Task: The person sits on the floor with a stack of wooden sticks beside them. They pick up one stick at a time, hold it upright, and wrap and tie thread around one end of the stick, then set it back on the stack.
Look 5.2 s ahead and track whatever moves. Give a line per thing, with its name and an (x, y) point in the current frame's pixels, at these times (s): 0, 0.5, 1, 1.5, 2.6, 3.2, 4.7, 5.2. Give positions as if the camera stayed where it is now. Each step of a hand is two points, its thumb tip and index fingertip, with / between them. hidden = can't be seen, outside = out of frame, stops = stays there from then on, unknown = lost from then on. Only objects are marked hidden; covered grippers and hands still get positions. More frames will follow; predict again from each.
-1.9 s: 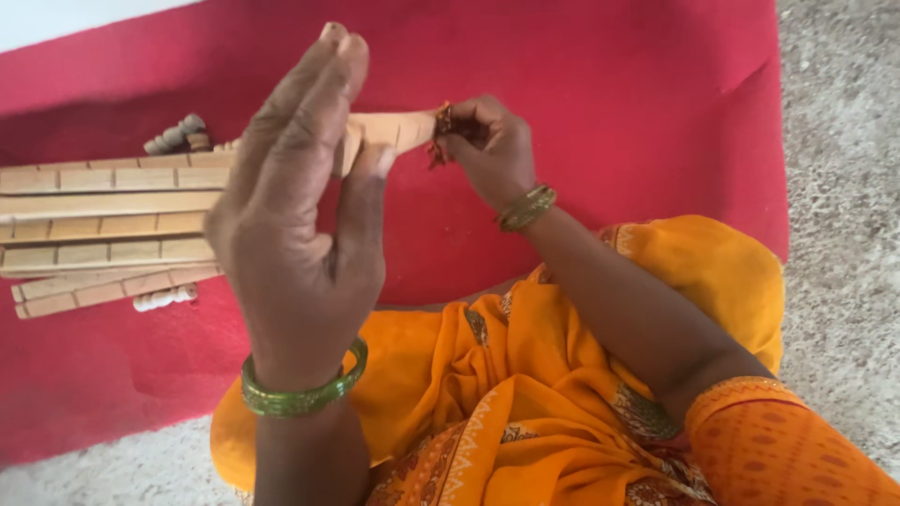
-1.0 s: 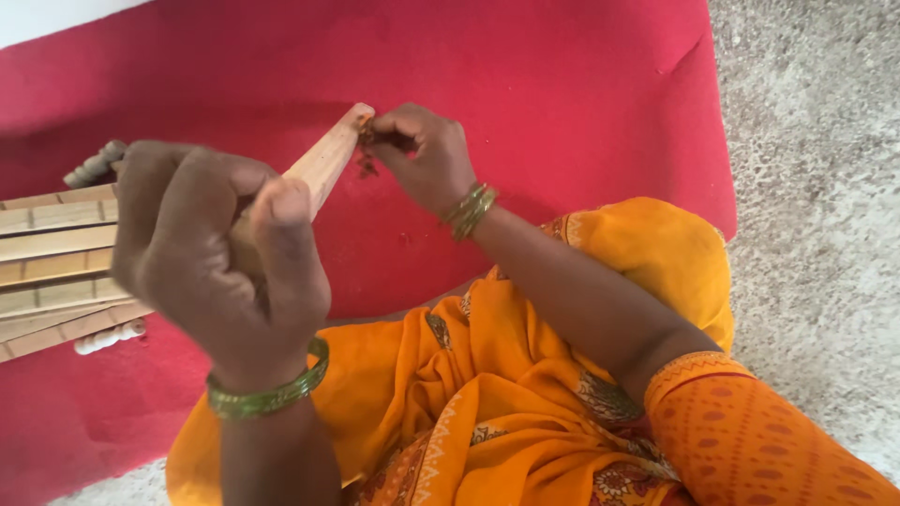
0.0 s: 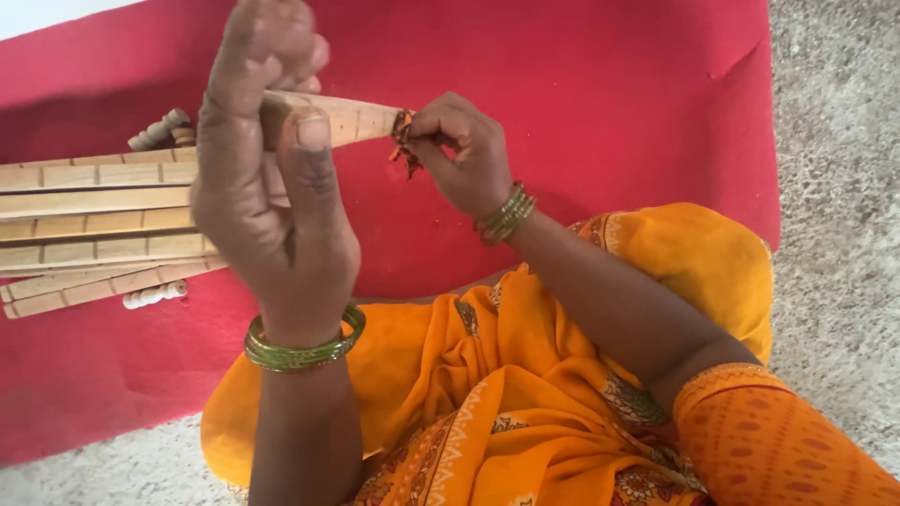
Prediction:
long notched wooden stick: (335, 122) (345, 154) (307, 121) (230, 72) (291, 75) (315, 92) (291, 94) (325, 92)
small frayed orange and brown wad of cloth or thread: (405, 139) (406, 133) (438, 110) (446, 91) (389, 158) (393, 166) (381, 192) (395, 181)
left hand: (307, 124)/(255, 55) (413, 146)/(331, 115) (390, 105)/(344, 95) (344, 87)/(285, 37) (307, 132)/(240, 77) (317, 132)/(251, 65) (269, 126)/(253, 56) (318, 131)/(307, 62)
right hand: (416, 137)/(415, 134) (409, 147)/(416, 143) (445, 101)/(448, 96) (452, 84)/(457, 79) (401, 164)/(407, 163) (404, 166)/(411, 167) (392, 193)/(395, 192) (399, 182)/(406, 186)

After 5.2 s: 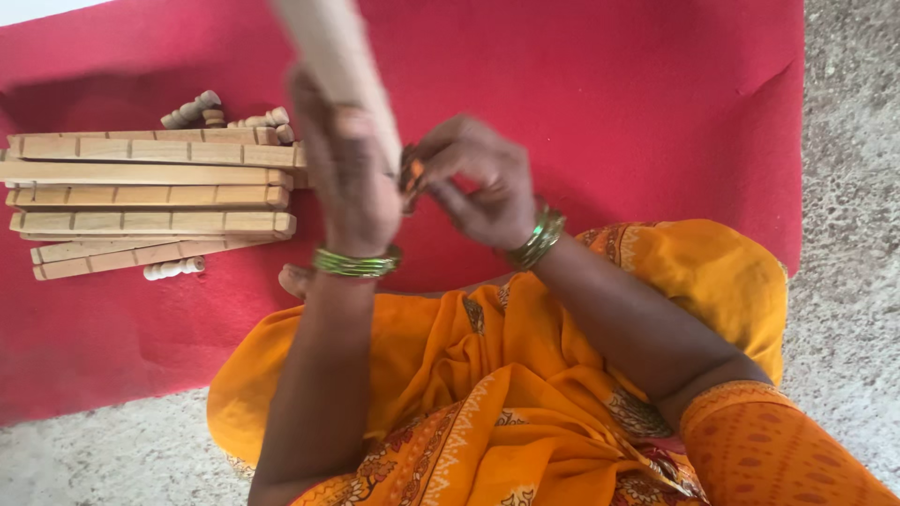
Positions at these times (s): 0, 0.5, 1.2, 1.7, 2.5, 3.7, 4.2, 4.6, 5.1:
long notched wooden stick: (352, 82) (401, 78) (496, 77) (459, 72) (335, 91) (418, 98) (357, 121) (404, 95) (427, 86)
small frayed orange and brown wad of cloth or thread: (412, 174) (428, 164) (558, 60) (630, 23) (397, 202) (440, 157) (452, 123) (420, 164) (435, 153)
left hand: (342, 119)/(337, 52) (383, 119)/(388, 53) (471, 131)/(464, 49) (445, 124)/(390, 27) (318, 100)/(287, 49) (410, 103)/(403, 43) (318, 97)/(310, 38) (378, 108)/(382, 50) (404, 88)/(401, 34)
right hand: (416, 176)/(423, 180) (428, 164)/(436, 170) (552, 57)/(568, 67) outside (410, 196)/(410, 199) (444, 151)/(444, 156) (454, 128)/(460, 133) (423, 173)/(429, 173) (439, 150)/(444, 155)

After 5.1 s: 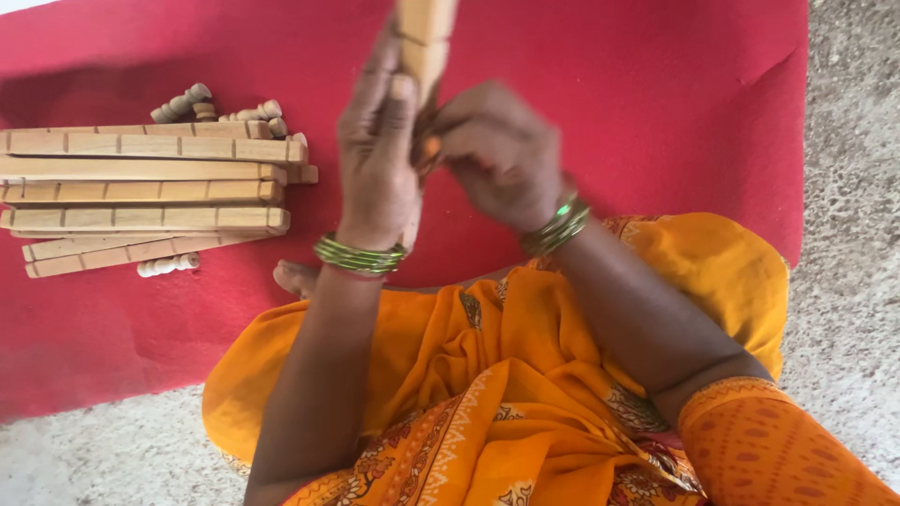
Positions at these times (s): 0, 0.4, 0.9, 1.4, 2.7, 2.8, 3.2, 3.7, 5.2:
long notched wooden stick: (419, 77) (497, 82) (366, 190) (474, 260) (507, 217) (501, 215) (505, 175) (518, 192) (396, 303)
small frayed orange and brown wad of cloth or thread: (429, 146) (600, 23) (532, 182) (516, 298) (519, 238) (494, 253) (493, 239) (476, 206) (445, 224)
left hand: (395, 79)/(392, 23) (477, 122)/(475, 61) (410, 192)/(395, 153) (494, 264)/(493, 237) (554, 200)/(541, 204) (554, 198)/(545, 193) (550, 161)/(527, 164) (560, 180)/(539, 179) (354, 286)/(371, 184)
right hand: (433, 143)/(438, 148) outside/(622, 6) (536, 179)/(540, 181) (526, 299)/(531, 306) (534, 210)/(514, 194) (505, 249)/(497, 233) (504, 242)/(508, 232) (532, 181)/(528, 178) (439, 226)/(433, 217)

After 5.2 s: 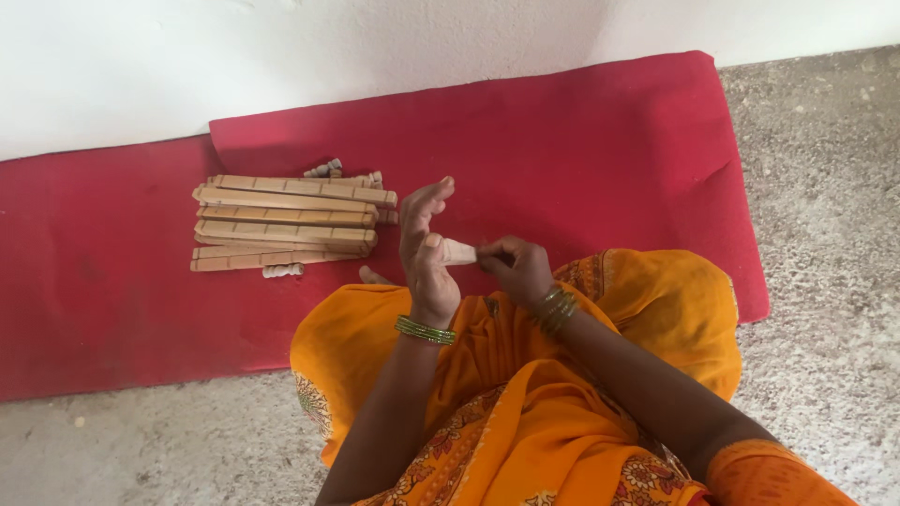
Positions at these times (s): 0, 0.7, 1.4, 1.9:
left hand: (434, 233)/(450, 184) (436, 233)/(451, 184) (429, 236)/(445, 185) (412, 237)/(424, 185)

